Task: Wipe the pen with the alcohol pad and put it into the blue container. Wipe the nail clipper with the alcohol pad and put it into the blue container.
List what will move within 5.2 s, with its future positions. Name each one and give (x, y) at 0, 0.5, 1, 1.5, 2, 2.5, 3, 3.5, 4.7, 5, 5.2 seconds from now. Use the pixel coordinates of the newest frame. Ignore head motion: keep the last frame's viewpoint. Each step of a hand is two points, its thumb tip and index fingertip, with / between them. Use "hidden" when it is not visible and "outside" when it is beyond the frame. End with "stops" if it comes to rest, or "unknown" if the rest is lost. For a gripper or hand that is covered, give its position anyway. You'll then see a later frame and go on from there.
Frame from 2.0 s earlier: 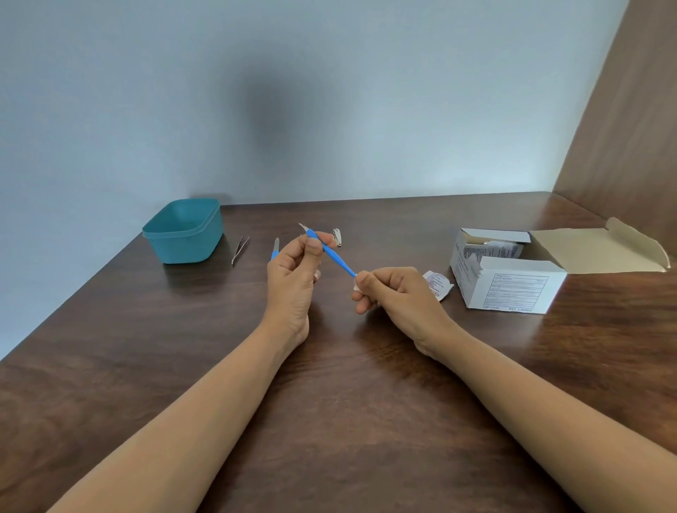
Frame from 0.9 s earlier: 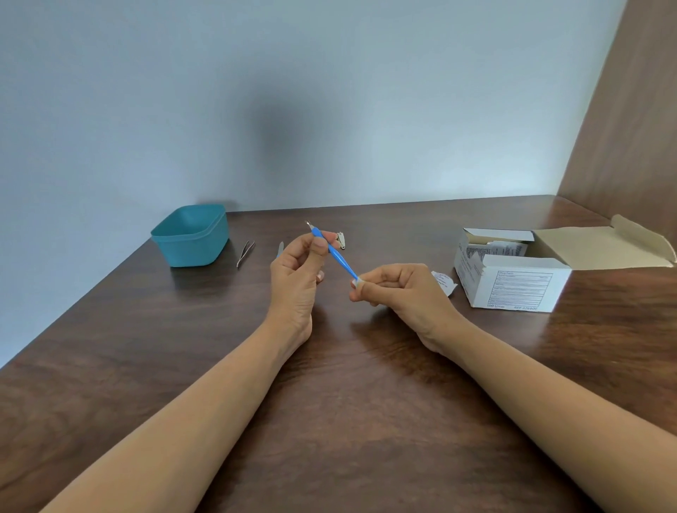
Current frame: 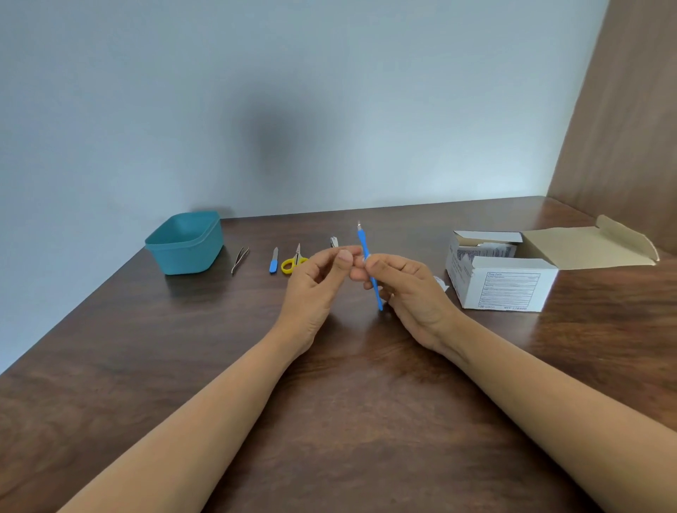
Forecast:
blue pen-like tool: (370, 267) (385, 250) (393, 258) (395, 262) (397, 265) (390, 268) (205, 202) (162, 199) hidden hidden hidden
small white alcohol pad: hidden hidden hidden hidden (411, 238) (416, 243) (363, 255) hidden hidden (352, 225) (358, 224)
left hand: (347, 253)/(363, 255) (384, 284)/(387, 298) (382, 287)/(386, 304) (381, 295)/(386, 309) (380, 297)/(386, 313) (371, 302)/(378, 320) (211, 226)/(221, 242) (148, 214)/(147, 225) (173, 227)/(173, 223) (227, 192)/(231, 199) (290, 216)/(288, 231)
right hand: (365, 260)/(351, 263) (380, 249)/(373, 243) (392, 243)/(389, 241) (399, 239)/(396, 237) (408, 238)/(401, 237) (415, 235)/(405, 235) (360, 253)/(353, 251) (329, 243)/(328, 249) (333, 239)/(331, 243) (352, 227)/(352, 226) (357, 223)/(359, 221)

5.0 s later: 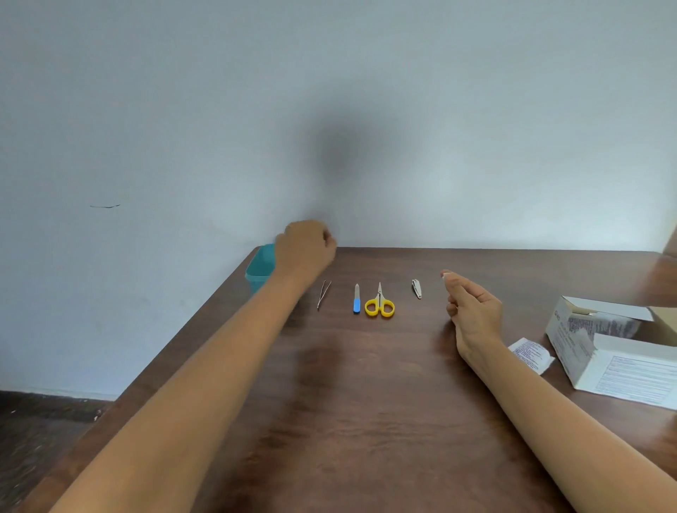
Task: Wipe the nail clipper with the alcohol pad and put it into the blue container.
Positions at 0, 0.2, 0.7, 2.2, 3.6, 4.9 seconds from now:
silver nail clipper: (417, 289) (417, 289) hidden (411, 308) (412, 314) (418, 314)
small white alcohol pad: (443, 274) (450, 274) (455, 278) (430, 298) (432, 303) (438, 298)
left hand: (324, 232)/(324, 237) (380, 259)/(374, 272) (418, 276)/(402, 273) (411, 305)/(412, 301) (415, 320)/(419, 325) (422, 316)/(420, 316)
right hand: (443, 277)/(443, 275) (449, 273)/(451, 271) (455, 273)/(457, 266) (427, 300)/(431, 292) (430, 302)/(441, 295) (431, 294)/(444, 293)

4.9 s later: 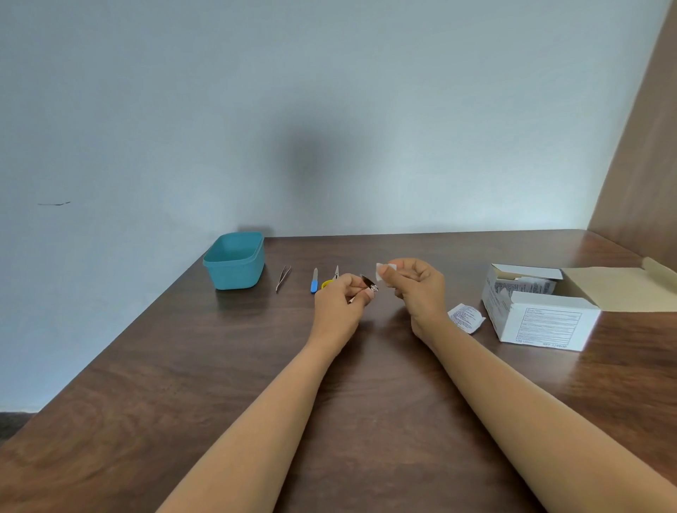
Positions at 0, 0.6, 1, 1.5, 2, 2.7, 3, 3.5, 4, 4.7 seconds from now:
silver nail clipper: (367, 287) (372, 284) (370, 288) (373, 294) (369, 294) (378, 295) (380, 295) (383, 296) (374, 293) (382, 286)
small white alcohol pad: (384, 271) (372, 275) (368, 274) (374, 278) (370, 283) (375, 279) (376, 278) (380, 275) (372, 277) (381, 270)
left hand: (371, 289)/(369, 289) (375, 288)/(378, 292) (375, 286)/(375, 289) (367, 284)/(377, 299) (356, 287)/(363, 306) (365, 286)/(371, 309) (367, 287)/(375, 309) (370, 289)/(376, 312) (359, 282)/(370, 303) (370, 283)/(380, 301)
right hand: (377, 267)/(389, 266) (382, 270)/(375, 266) (373, 279)/(374, 266) (376, 276)/(386, 274) (373, 285)/(379, 281) (375, 278)/(399, 278) (380, 282)/(402, 269) (383, 272)/(404, 271) (372, 285)/(397, 269) (381, 273)/(414, 269)

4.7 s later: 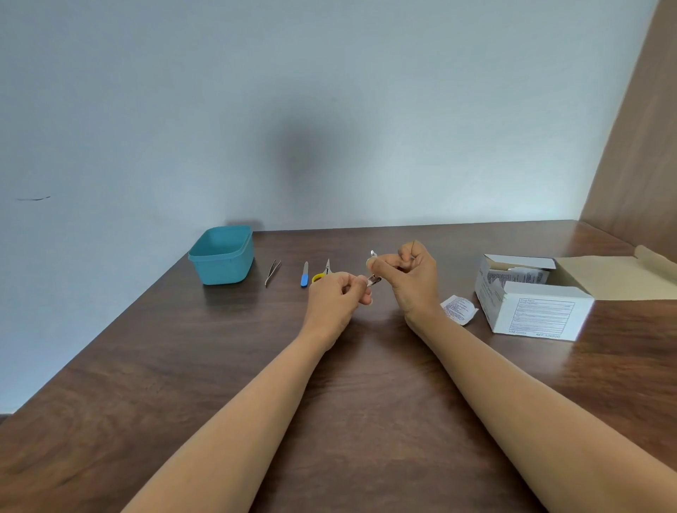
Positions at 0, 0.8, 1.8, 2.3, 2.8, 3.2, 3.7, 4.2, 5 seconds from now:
silver nail clipper: (373, 278) (365, 265) stops
small white alcohol pad: (372, 261) (386, 252) (370, 261) (370, 262) (363, 267) (361, 267) (361, 266) (360, 264) (370, 258)
left hand: (361, 275)/(372, 294) (350, 266)/(361, 277) (347, 262)/(360, 272) (346, 263)/(358, 273) (350, 267)/(362, 277) (351, 267)/(363, 278) (352, 267)/(363, 276) (358, 268)/(366, 277) (361, 268)/(366, 276)
right hand: (373, 265)/(406, 260) (389, 252)/(406, 256) (373, 259)/(369, 255) (374, 260)/(367, 254) (364, 270)/(367, 265) (364, 267)/(363, 260) (361, 269)/(362, 259) (365, 262)/(363, 254) (364, 263)/(364, 256)

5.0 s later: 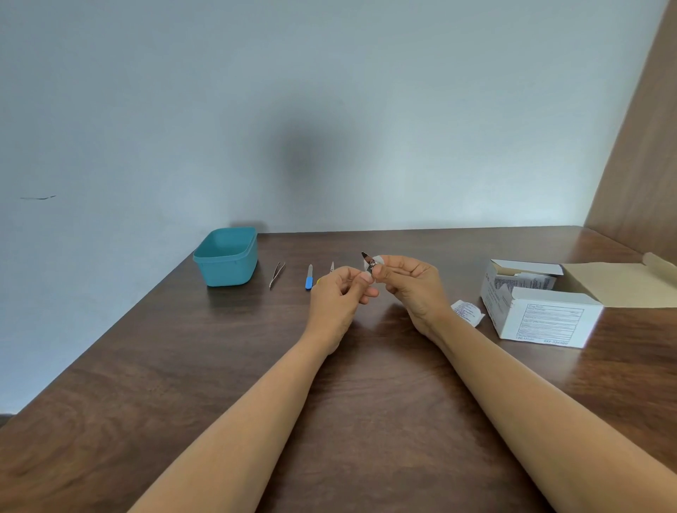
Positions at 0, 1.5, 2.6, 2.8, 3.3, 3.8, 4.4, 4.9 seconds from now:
small white alcohol pad: (377, 262) (374, 268) (373, 264) (373, 266) (374, 270) (374, 282) (368, 276) (362, 281)
left hand: (367, 272)/(372, 280) (373, 275)/(381, 283) (373, 283)/(381, 292) (375, 282)/(383, 292) (356, 266)/(364, 271) (361, 265)/(366, 265) (354, 263)/(358, 267) (355, 265)/(359, 265)
right hand: (370, 267)/(370, 260) (374, 263)/(372, 265) (374, 263)/(368, 263) (376, 264)/(367, 273) (378, 259)/(371, 280) (368, 259)/(366, 293) (376, 257)/(368, 271) (362, 281)/(375, 279)

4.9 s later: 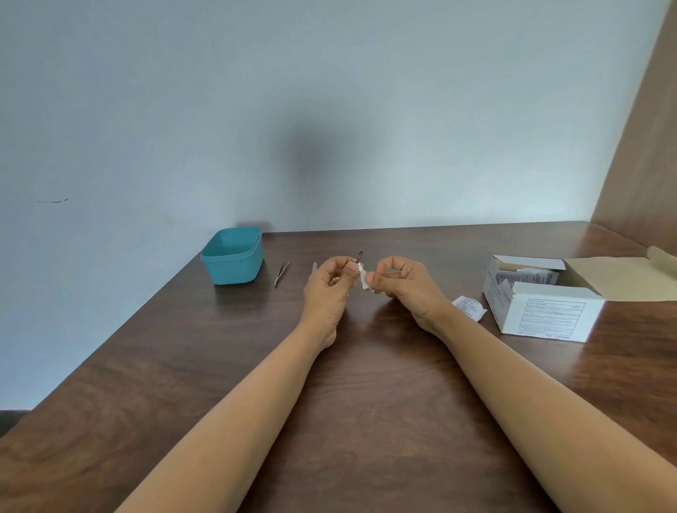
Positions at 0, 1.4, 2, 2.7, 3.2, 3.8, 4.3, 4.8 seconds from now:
silver nail clipper: (360, 263) (362, 268) (374, 277) (362, 268) (370, 272) (369, 273) (364, 270) (376, 279)
left hand: (357, 262)/(361, 262) (354, 260)/(357, 260) (368, 266)/(370, 269) (357, 262)/(360, 265) (368, 266)/(369, 268) (363, 265)/(366, 268) (360, 263)/(362, 266) (369, 268)/(374, 274)
right hand: (364, 278)/(377, 276) (368, 274)/(389, 271) (371, 272)/(391, 267) (372, 274)/(392, 275) (368, 273)/(391, 269) (370, 271)/(390, 273) (368, 276)/(385, 268) (372, 267)/(390, 272)

